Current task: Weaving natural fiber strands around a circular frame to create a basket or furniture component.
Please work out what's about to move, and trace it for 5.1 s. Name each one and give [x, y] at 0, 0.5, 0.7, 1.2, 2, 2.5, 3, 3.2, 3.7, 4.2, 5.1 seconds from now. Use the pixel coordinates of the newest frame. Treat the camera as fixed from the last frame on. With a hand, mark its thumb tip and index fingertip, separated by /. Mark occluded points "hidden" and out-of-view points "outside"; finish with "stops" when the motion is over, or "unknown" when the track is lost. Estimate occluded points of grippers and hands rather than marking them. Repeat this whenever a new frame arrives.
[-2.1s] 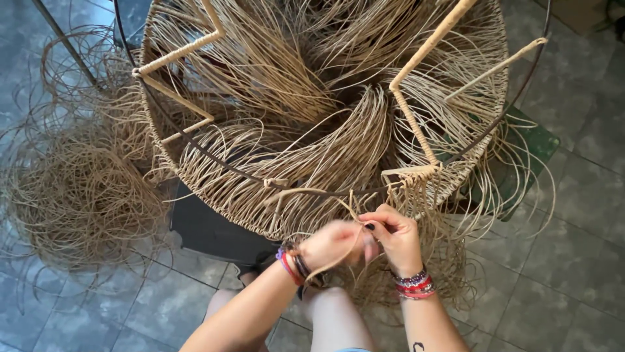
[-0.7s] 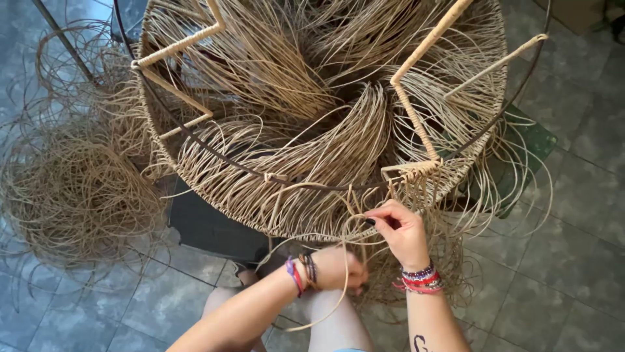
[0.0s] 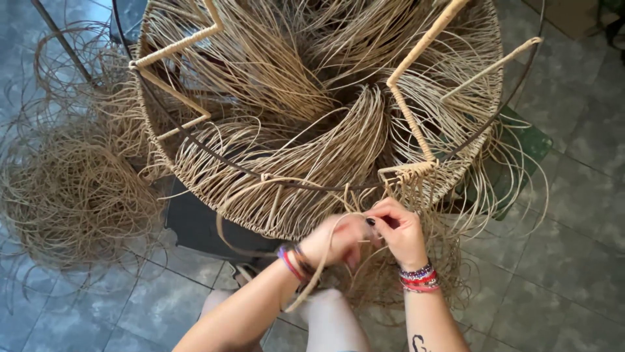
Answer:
tan natural fiber strand: [353, 214] [353, 217] [354, 219] [356, 214] [350, 212] [347, 200] [342, 200] [343, 198] [345, 196] [393, 190] hidden
left hand: [367, 230]/[376, 246] [359, 290]/[358, 294] [362, 278]/[369, 282] [359, 219]/[365, 232] [342, 198]/[343, 204] [338, 138]/[343, 164] [317, 133]/[328, 172] [339, 258]/[357, 247] [330, 195]/[328, 190] [388, 191]/[381, 189] [168, 272]/[168, 252]
right hand: [370, 217]/[366, 217] [370, 215]/[365, 221] [368, 215]/[366, 221] [369, 214]/[368, 220] [363, 224]/[352, 240] [358, 229]/[349, 247] [341, 231]/[347, 256] [369, 220]/[329, 211] [348, 202]/[346, 210] [399, 203]/[390, 224] [236, 287]/[215, 243]

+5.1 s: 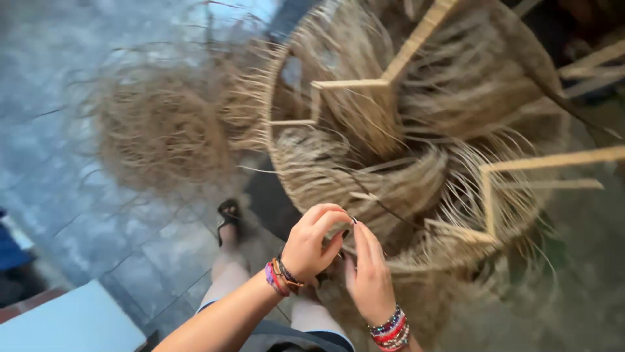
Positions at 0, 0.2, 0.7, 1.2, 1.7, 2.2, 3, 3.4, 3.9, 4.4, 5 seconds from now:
tan natural fiber strand: hidden hidden hidden [195, 99] [165, 88] [94, 71] [134, 72] [102, 46] [98, 80] [146, 88] [140, 97]
left hand: [340, 232]/[348, 221] [246, 171]/[251, 166] [158, 100]/[159, 94] [166, 109]/[172, 107] [163, 83]/[173, 79] [45, 28]/[53, 38] [142, 139]/[167, 118] outside outside/[96, 0] [166, 136]/[163, 128] [127, 133]/[144, 130]
right hand: [351, 257]/[355, 225] [249, 205]/[255, 177] [174, 115]/[172, 96] [193, 109]/[199, 97] [160, 89]/[158, 81] [144, 79]/[135, 79] [129, 77]/[131, 44] [132, 99]/[133, 88] [130, 110]/[136, 92] [111, 34]/[103, 37] [132, 60]/[122, 59]

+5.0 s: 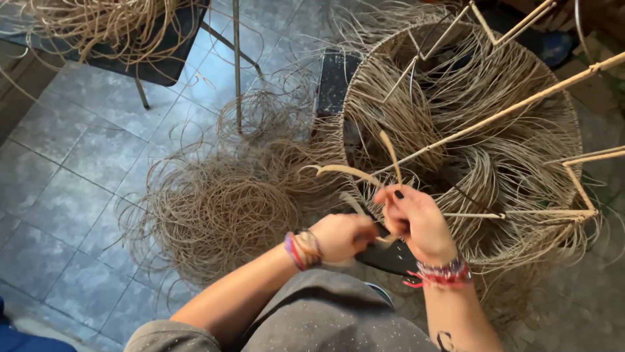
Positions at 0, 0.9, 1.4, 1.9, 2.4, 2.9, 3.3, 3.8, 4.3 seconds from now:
tan natural fiber strand: [385, 215] [385, 219] [392, 242] [392, 235] [384, 218] [394, 220] [404, 243] [458, 288] [539, 344]
left hand: [369, 244]/[372, 236] [376, 240]/[392, 234] [368, 205]/[383, 193] [368, 197]/[391, 176] [362, 182]/[378, 179] [386, 218]/[415, 196] [406, 207]/[416, 195] [463, 217]/[473, 224] [543, 262]/[552, 276]
right hand: [394, 194]/[377, 195] [404, 209]/[383, 209] [403, 228]/[384, 234] [400, 231]/[385, 237] [404, 234]/[386, 229] [404, 240]/[389, 229] [467, 230]/[442, 229] [474, 282]/[452, 277] [542, 340]/[516, 341]

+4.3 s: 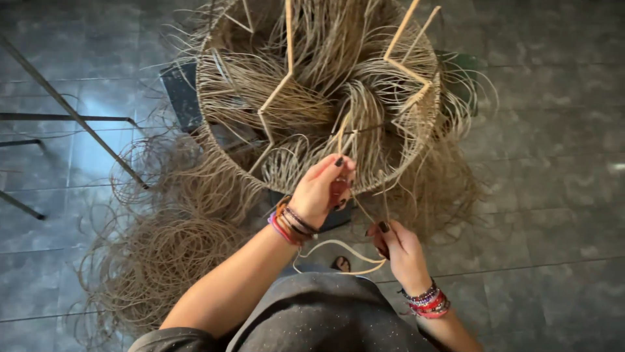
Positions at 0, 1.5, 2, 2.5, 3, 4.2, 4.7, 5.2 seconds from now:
tan natural fiber strand: [376, 230] [454, 244] [465, 241] [500, 227] [502, 228] [477, 223] [478, 216] [477, 204]
left hand: [342, 161]/[352, 168] [460, 214]/[478, 206] [452, 231]/[459, 186] [397, 214]/[401, 211] [401, 223]/[396, 222] [457, 229]/[445, 214] [421, 216]/[420, 217] [380, 179]/[389, 182]
right hand: [383, 224]/[369, 237] [448, 246]/[426, 247] [469, 239]/[462, 235] [527, 232]/[515, 238] [528, 231]/[515, 239] [496, 223]/[489, 227] [507, 216]/[499, 218] [512, 208]/[501, 210]

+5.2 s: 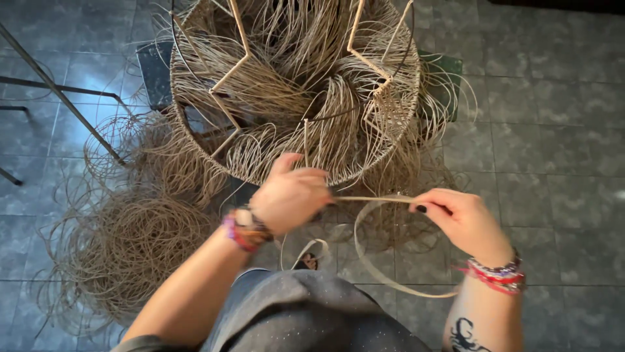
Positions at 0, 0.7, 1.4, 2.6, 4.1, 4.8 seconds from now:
tan natural fiber strand: [391, 199] [368, 183] [374, 155] [379, 103] [361, 111] [358, 126]
left hand: [299, 165]/[311, 170] [316, 187]/[317, 171] [369, 174]/[371, 154] [355, 121]/[356, 109] [354, 103]/[352, 95] [357, 139]/[362, 132]
right hand: [422, 206]/[412, 208] [403, 190]/[396, 194] [383, 158]/[370, 157] [404, 89]/[392, 95] [367, 117]/[364, 116] [362, 122]/[360, 121]

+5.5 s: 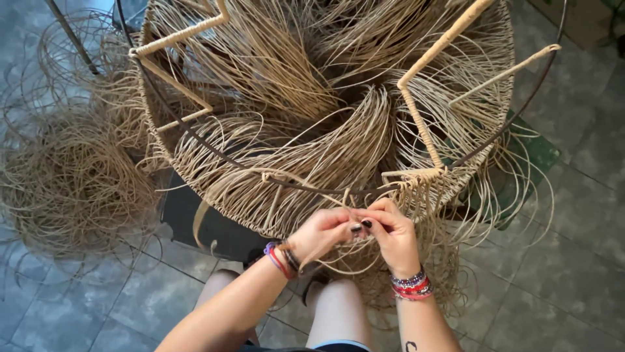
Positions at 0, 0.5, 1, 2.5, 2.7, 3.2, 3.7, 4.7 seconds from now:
tan natural fiber strand: [348, 209] [351, 215] [350, 213] [349, 215] [349, 217] [350, 216] [350, 217] [349, 191]
left hand: [364, 243]/[369, 252] [362, 252]/[362, 269] [361, 267]/[357, 275] [355, 246]/[358, 261] [365, 255]/[372, 263] [362, 280]/[357, 286] [356, 277]/[347, 276] [343, 126]/[337, 140]
right hand: [367, 219]/[357, 213] [368, 219]/[355, 212] [365, 215]/[356, 211] [363, 216]/[354, 211] [364, 217]/[353, 211] [363, 216]/[354, 213] [363, 220]/[353, 215] [359, 231]/[352, 226]

